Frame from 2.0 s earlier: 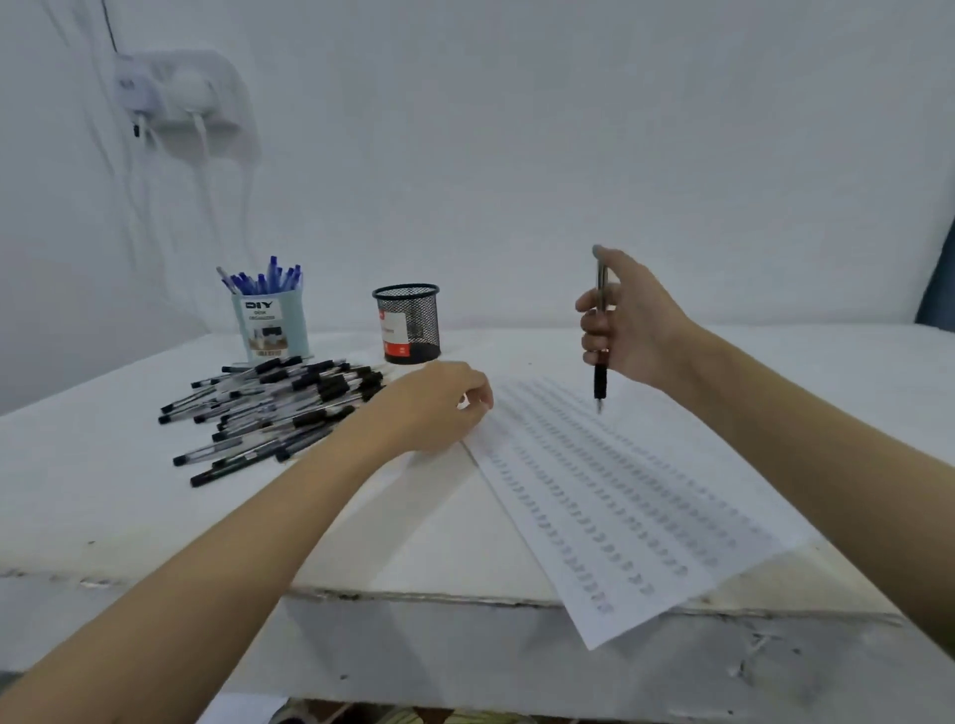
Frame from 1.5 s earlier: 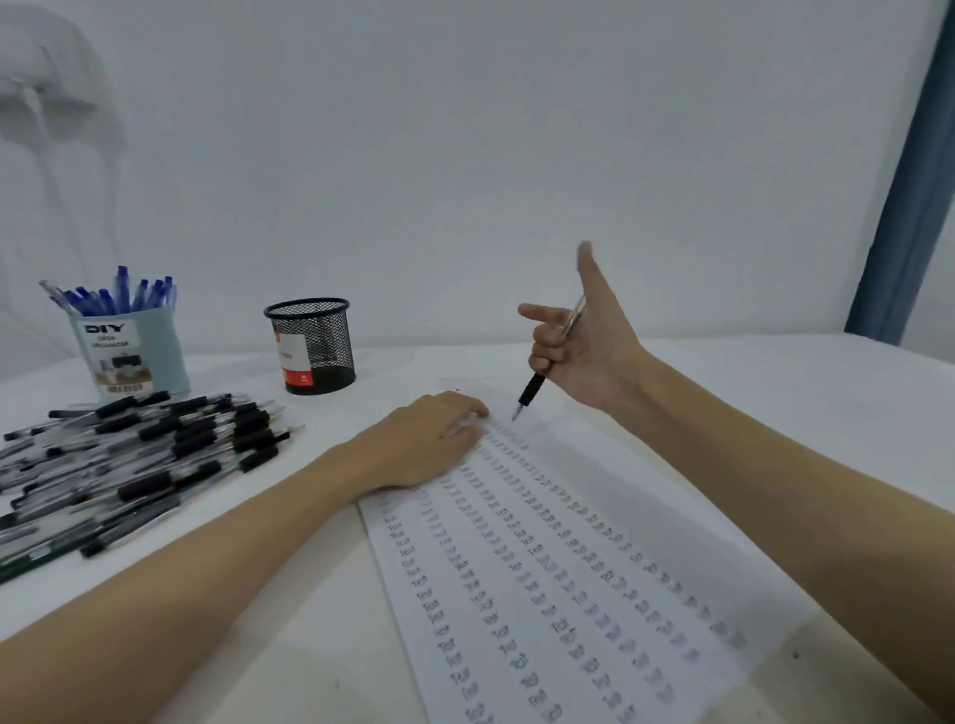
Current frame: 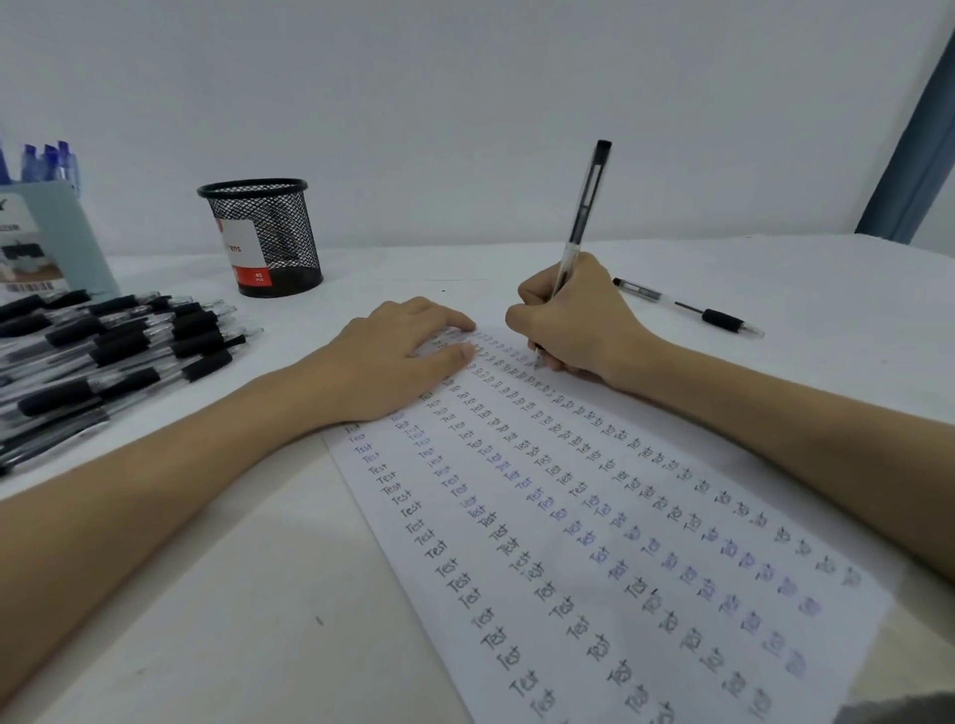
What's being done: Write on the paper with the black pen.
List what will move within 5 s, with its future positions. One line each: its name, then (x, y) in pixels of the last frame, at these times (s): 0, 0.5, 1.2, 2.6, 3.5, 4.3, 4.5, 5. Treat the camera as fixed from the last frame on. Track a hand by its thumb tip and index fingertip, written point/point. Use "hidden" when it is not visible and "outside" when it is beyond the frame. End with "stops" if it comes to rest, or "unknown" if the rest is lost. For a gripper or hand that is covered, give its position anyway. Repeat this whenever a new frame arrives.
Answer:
sheet of paper with writing: (600, 525) (600, 525) (600, 525) (566, 480) hidden hidden hidden (561, 483)
clear pen with black grip: (573, 251) (570, 250) (571, 249) (644, 315) (655, 319) stops
clear pen with black grip: hidden hidden hidden hidden (116, 400) (154, 300) (368, 215) (593, 223)
left hand: (477, 342)/(484, 326) (480, 341)/(482, 324) (475, 342)/(483, 325) (477, 346)/(473, 325) (68, 545)/(153, 477) (61, 522)/(124, 473) (209, 444)/(243, 414) (427, 327)/(430, 308)
right hand: (526, 314)/(560, 311) (529, 312)/(564, 309) (535, 311)/(567, 304) (631, 311)/(632, 303) (220, 350)/(180, 359) (251, 295)/(228, 282) (381, 225)/(374, 204) (648, 107)/(612, 210)

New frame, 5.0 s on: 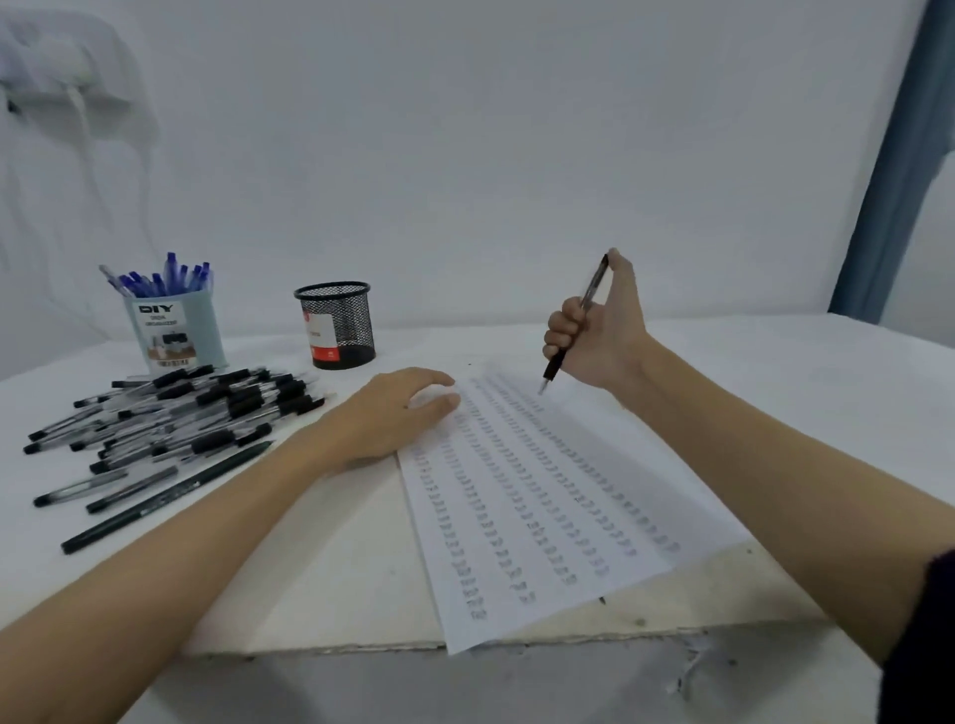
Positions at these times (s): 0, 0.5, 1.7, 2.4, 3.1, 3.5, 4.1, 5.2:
clear pen with black grip: (576, 321) (582, 337) (572, 340) (571, 341) (573, 340) (570, 340) (571, 355) (607, 384)
left hand: (459, 393)/(461, 379) (464, 407)/(469, 389) (461, 410)/(468, 390) (462, 410)/(468, 390) (461, 408)/(469, 390) (462, 409)/(468, 390) (461, 407)/(468, 394) (462, 419)/(460, 393)
right hand: (610, 246)/(587, 314) (559, 301)/(528, 326) (548, 379)/(558, 382) (551, 377)/(559, 380) (552, 375)/(559, 377) (551, 373)/(559, 376) (557, 319)/(551, 350) (602, 370)/(614, 370)

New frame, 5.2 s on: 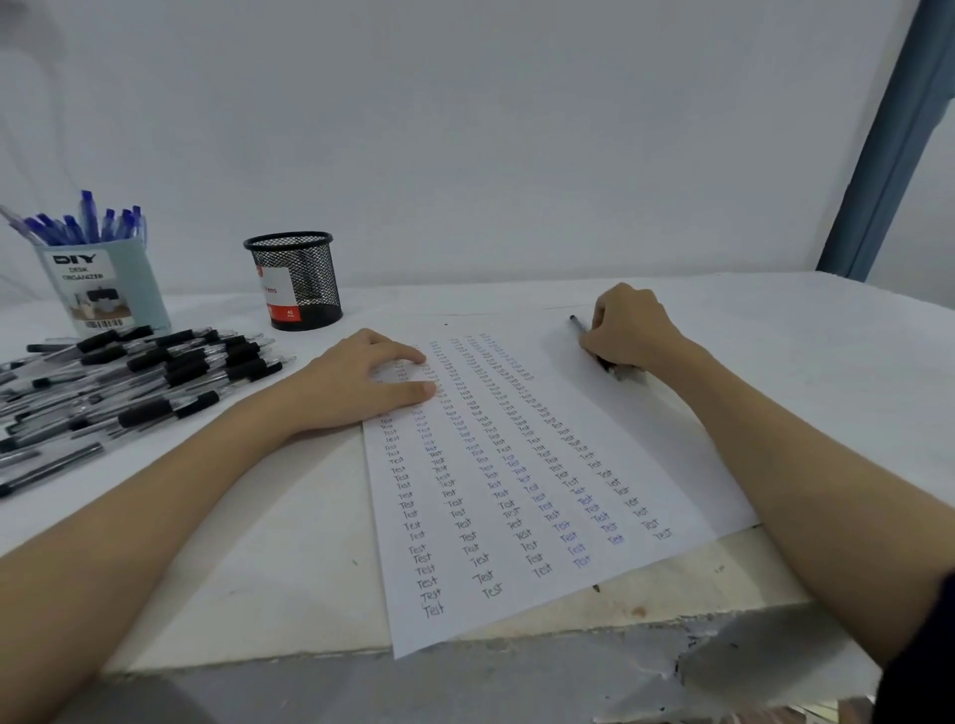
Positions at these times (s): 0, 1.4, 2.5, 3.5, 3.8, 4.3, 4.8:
sheet of paper with writing: (522, 470) (520, 474) (520, 474) (541, 480) (549, 482) (556, 489) (551, 491)
clear pen with black grip: (594, 343) (616, 339) (616, 339) (616, 339) (616, 339) (616, 339) hidden
clear pen with black grip: hidden (215, 386) (574, 283) (602, 286) (581, 299) (564, 294) (559, 292)
left hand: (436, 383)/(434, 355) (228, 420)/(244, 422) (416, 378)/(428, 369) (429, 402)/(432, 377) stops
right hand: (588, 329)/(601, 330) (281, 347)/(265, 354) (563, 290)/(546, 273) (586, 257)/(536, 270) (515, 311)/(524, 337) (526, 339)/(548, 346) (532, 338)/(553, 336)

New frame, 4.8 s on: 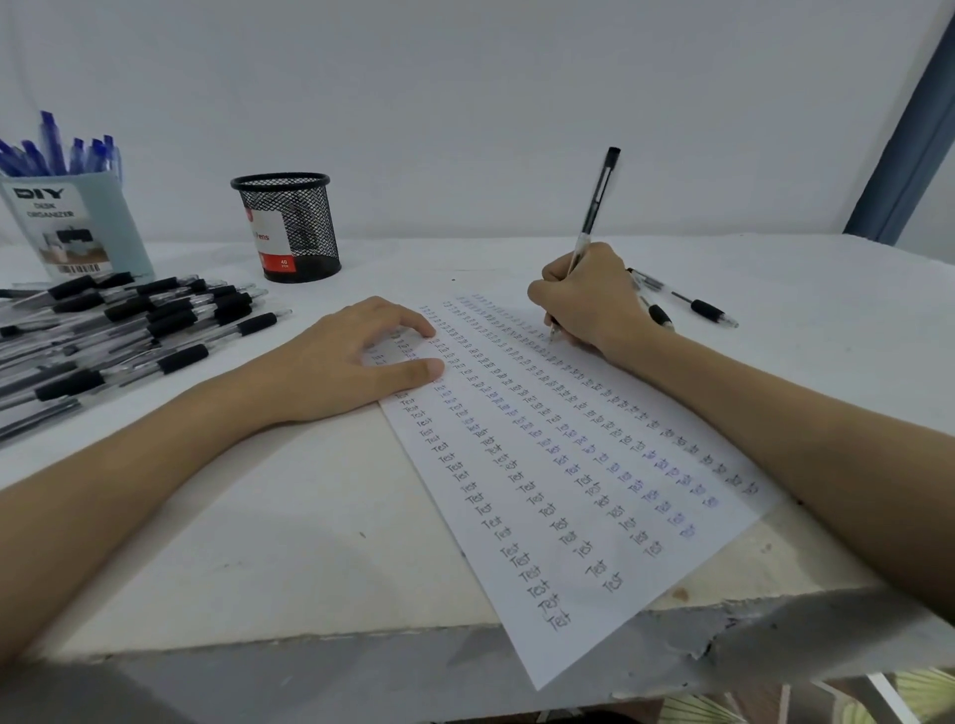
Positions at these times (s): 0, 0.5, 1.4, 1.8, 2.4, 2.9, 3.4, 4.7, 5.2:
sheet of paper with writing: (570, 460) (570, 460) (570, 460) (568, 456) (531, 451) (531, 451) (531, 451) (544, 436) (500, 446)
clear pen with black grip: (583, 243) (584, 242) (592, 241) (620, 280) (620, 258) (605, 273) (607, 273) (659, 301) (659, 301)
left hand: (442, 365)/(447, 335) (442, 364)/(447, 335) (442, 366)/(449, 335) (457, 360)/(453, 332) (435, 344)/(443, 325) (446, 356)/(445, 321) (440, 356)/(446, 321) (390, 336)/(413, 318) outside/(77, 414)
right hand: (550, 295)/(575, 292) (553, 294)/(569, 297) (563, 291)/(573, 296) (577, 219)/(584, 254) (575, 219)/(567, 246) (576, 256)/(553, 274) (573, 257)/(559, 272) (583, 264)/(584, 271) (202, 398)/(119, 388)

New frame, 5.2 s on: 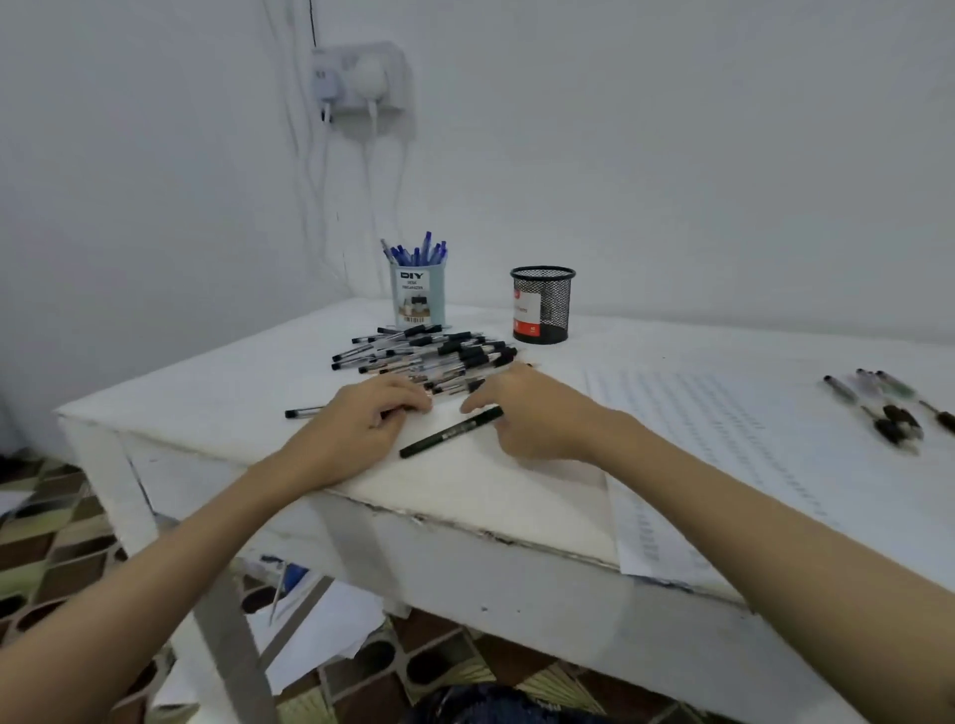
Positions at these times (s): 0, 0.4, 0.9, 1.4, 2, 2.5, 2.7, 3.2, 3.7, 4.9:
sheet of paper with writing: (716, 455) (716, 455) (716, 455) (743, 524) (759, 534) (752, 540) stops
solid dark green-black pen: (455, 430) (511, 402) (855, 326) (824, 349) (805, 350) (799, 350) (793, 348) (797, 348) (799, 348) outside
left hand: (400, 407)/(433, 407) (403, 402)/(435, 406) (638, 402)/(655, 402) (720, 406)/(722, 396) (712, 408)/(702, 387) (713, 406)/(702, 387) (714, 406)/(703, 387) (713, 406)/(702, 387) (713, 406)/(702, 387) outside
right hand: (503, 412)/(456, 397) (551, 371)/(530, 369) (785, 350)/(791, 345) (742, 359)/(779, 385) (747, 388)/(785, 393) (752, 390)/(784, 392) (748, 390)/(781, 393) (752, 389)/(784, 393) (755, 388)/(786, 391) outside

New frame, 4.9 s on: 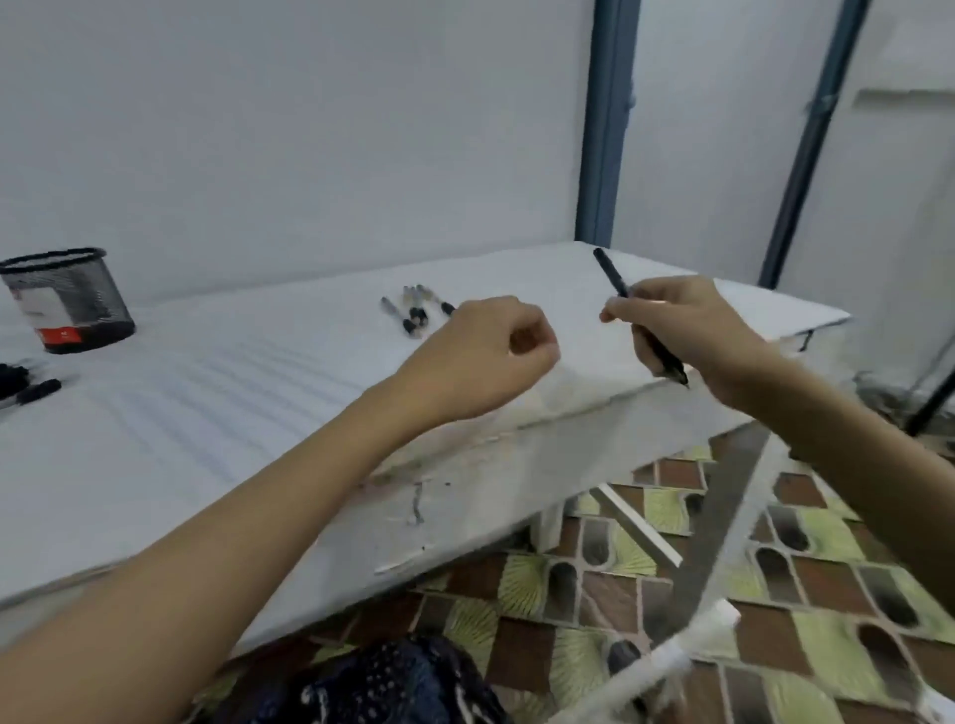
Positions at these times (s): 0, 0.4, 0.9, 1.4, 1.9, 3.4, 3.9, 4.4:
sheet of paper with writing: (246, 411) (246, 411) (246, 411) (246, 411) (246, 411) (246, 411) (246, 411) (337, 420)
solid dark green-black pen: (640, 318) (883, 658) hidden hidden hidden hidden hidden hidden
clear pen with black grip: hidden hidden hidden hidden hidden outside (184, 271) (325, 281)
left hand: (559, 344)/(560, 356) (861, 672)/(850, 678) outside outside (757, 533)/(746, 532) outside (52, 423)/(75, 412) (286, 359)/(279, 338)
right hand: (613, 305)/(605, 325) (908, 683)/(885, 697) outside outside (783, 498)/(772, 514) outside (174, 277)/(162, 278) (330, 210)/(343, 269)

